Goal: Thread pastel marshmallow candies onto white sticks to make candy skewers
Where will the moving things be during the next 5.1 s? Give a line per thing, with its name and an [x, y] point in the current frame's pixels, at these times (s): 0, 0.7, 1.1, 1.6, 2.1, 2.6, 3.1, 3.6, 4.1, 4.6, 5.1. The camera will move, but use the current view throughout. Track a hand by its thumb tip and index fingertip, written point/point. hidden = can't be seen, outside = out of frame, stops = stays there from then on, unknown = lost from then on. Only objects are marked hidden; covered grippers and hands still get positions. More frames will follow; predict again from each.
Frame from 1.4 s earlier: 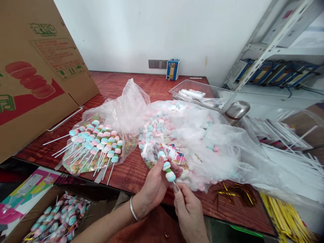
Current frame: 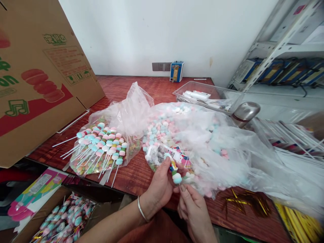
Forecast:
pastel marshmallow skewer: [176, 174] [171, 170] [170, 172] [169, 173] [168, 173] [170, 173] [168, 173] [175, 171] [177, 169] [172, 169] [172, 163]
clear printed candy wrapper: [168, 156] [168, 154] [167, 156] [159, 155] [162, 156] [160, 155] [167, 157] [165, 155] [169, 158] [167, 158] [170, 158]
left hand: [169, 157]/[176, 165] [168, 150]/[172, 152] [165, 150]/[170, 151] [164, 150]/[165, 148] [158, 142]/[161, 148] [164, 148]/[165, 149] [165, 147]/[165, 154] [170, 156]/[175, 154] [176, 160]/[182, 162] [172, 152]/[174, 156] [183, 165]/[185, 176]
right hand: [182, 184]/[174, 192] [183, 187]/[177, 187] [180, 189]/[174, 190] [181, 187]/[176, 195] [174, 192]/[168, 192] [180, 186]/[173, 193] [175, 192]/[171, 185] [181, 185]/[175, 191] [182, 184]/[178, 188] [180, 189]/[176, 195] [181, 186]/[177, 180]

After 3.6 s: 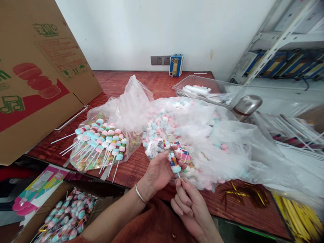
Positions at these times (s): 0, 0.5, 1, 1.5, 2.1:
pastel marshmallow skewer: [175, 165] [178, 163] [172, 163] [173, 158] [175, 156]
clear printed candy wrapper: [165, 149] [170, 152] [167, 153] [170, 152] [174, 152]
left hand: [170, 151]/[176, 148] [176, 155]/[182, 156] [172, 147]/[174, 151] [184, 159]/[186, 170] [184, 164]/[187, 160]
right hand: [181, 179]/[175, 185] [183, 178]/[178, 181] [180, 183]/[176, 188] [181, 179]/[177, 174] [183, 177]/[176, 174]

